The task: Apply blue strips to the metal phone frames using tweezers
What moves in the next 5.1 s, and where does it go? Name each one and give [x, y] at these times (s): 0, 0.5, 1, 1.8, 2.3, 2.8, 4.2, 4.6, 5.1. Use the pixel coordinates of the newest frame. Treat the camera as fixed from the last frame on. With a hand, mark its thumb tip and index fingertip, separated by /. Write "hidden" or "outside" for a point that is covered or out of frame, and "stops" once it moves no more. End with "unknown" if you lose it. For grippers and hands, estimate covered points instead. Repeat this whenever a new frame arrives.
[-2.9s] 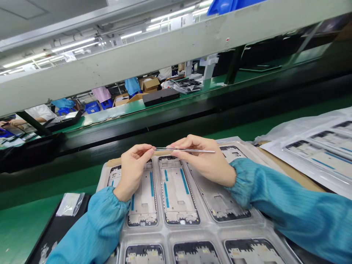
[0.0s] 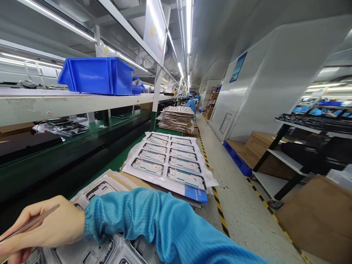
metal tweezers: hidden [14, 233] outside [55, 195] [65, 187] [68, 182] [83, 187] [80, 188] [73, 193]
metal phone frame with blue strips: [90, 246] [90, 246] [90, 246] [90, 246] [90, 246] [79, 235] stops

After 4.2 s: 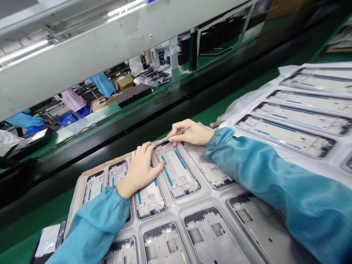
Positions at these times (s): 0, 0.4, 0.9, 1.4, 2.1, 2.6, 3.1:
metal tweezers: [176, 134] [174, 134] [168, 137] [168, 136] [172, 131] [174, 122] hidden
right hand: [168, 140]/[170, 140] [167, 141]/[171, 140] [168, 140]/[172, 138] [167, 140]/[172, 139] [168, 133]/[173, 132] [167, 124]/[172, 126] unknown

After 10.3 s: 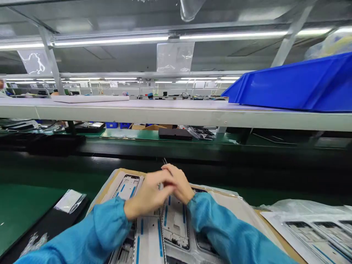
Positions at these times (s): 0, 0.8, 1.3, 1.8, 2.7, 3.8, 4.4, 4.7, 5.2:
metal tweezers: [168, 168] [171, 169] [186, 185] [192, 195] [191, 191] [194, 189] stops
small clear film strip: hidden [166, 193] [169, 189] [167, 190] [165, 183] [170, 186] stops
left hand: [175, 185]/[181, 189] [166, 190]/[166, 196] [168, 190]/[166, 185] [166, 186]/[160, 181] [160, 179]/[154, 171] [164, 185]/[161, 177] [164, 186]/[165, 182] [163, 185]/[164, 182] [164, 186]/[167, 187]
right hand: [162, 172]/[158, 172] [166, 166]/[158, 170] [180, 178]/[175, 179] [176, 194]/[171, 191] [177, 188]/[175, 189] [180, 184]/[179, 191] [181, 184]/[180, 193] stops

